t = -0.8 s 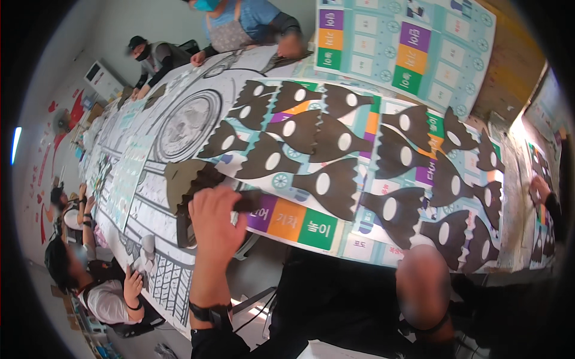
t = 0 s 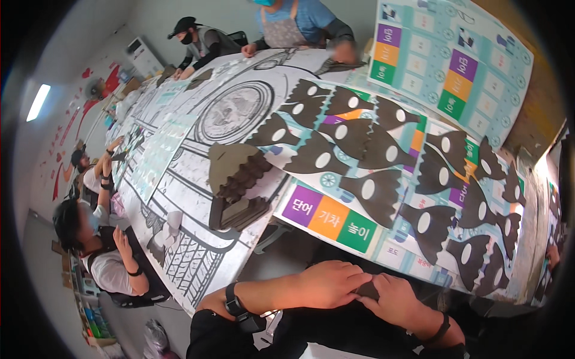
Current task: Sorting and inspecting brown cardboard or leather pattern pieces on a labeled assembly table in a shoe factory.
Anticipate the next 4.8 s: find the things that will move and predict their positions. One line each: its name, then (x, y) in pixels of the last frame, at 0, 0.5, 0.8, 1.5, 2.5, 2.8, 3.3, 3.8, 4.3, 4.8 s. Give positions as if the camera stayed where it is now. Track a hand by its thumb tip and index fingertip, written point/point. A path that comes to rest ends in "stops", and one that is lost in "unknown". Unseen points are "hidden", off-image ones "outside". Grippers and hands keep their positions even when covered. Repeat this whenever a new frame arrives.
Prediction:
banded bundle of brown strips: (367, 289) (334, 295) (333, 302) (340, 287) (339, 267) (339, 270) (343, 267) (338, 275) (257, 196) (291, 191)
left hand: (353, 297)/(369, 275) (327, 303)/(343, 277) (322, 300)/(336, 286) (330, 296)/(346, 275) (335, 281)/(344, 254) (337, 281)/(345, 259) (338, 277)/(345, 255) (334, 284)/(342, 263) (265, 199)/(260, 182) (298, 202)/(295, 182)
right hand: (362, 302)/(374, 285) (341, 304)/(348, 285) (325, 307)/(330, 300) (344, 300)/(349, 291) (343, 290)/(354, 275) (342, 291)/(353, 277) (347, 291)/(357, 278) (341, 298)/(352, 281) (354, 288)/(359, 268) (372, 279)/(375, 263)

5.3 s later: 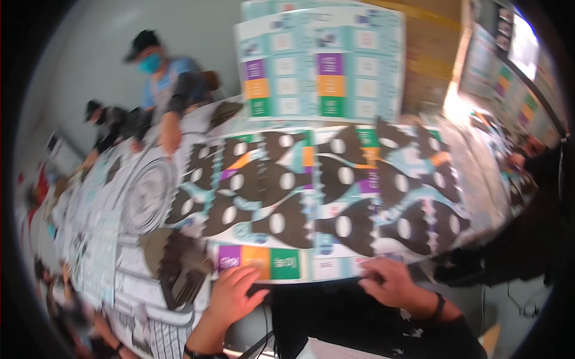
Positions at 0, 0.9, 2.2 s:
banded bundle of brown strips: (201, 267) hidden (178, 241)
left hand: (264, 294)/(258, 274) (199, 290)/(202, 275) (156, 240)/(157, 242)
right hand: (362, 284)/(362, 266) (366, 283)/(363, 277) (367, 285)/(367, 280)

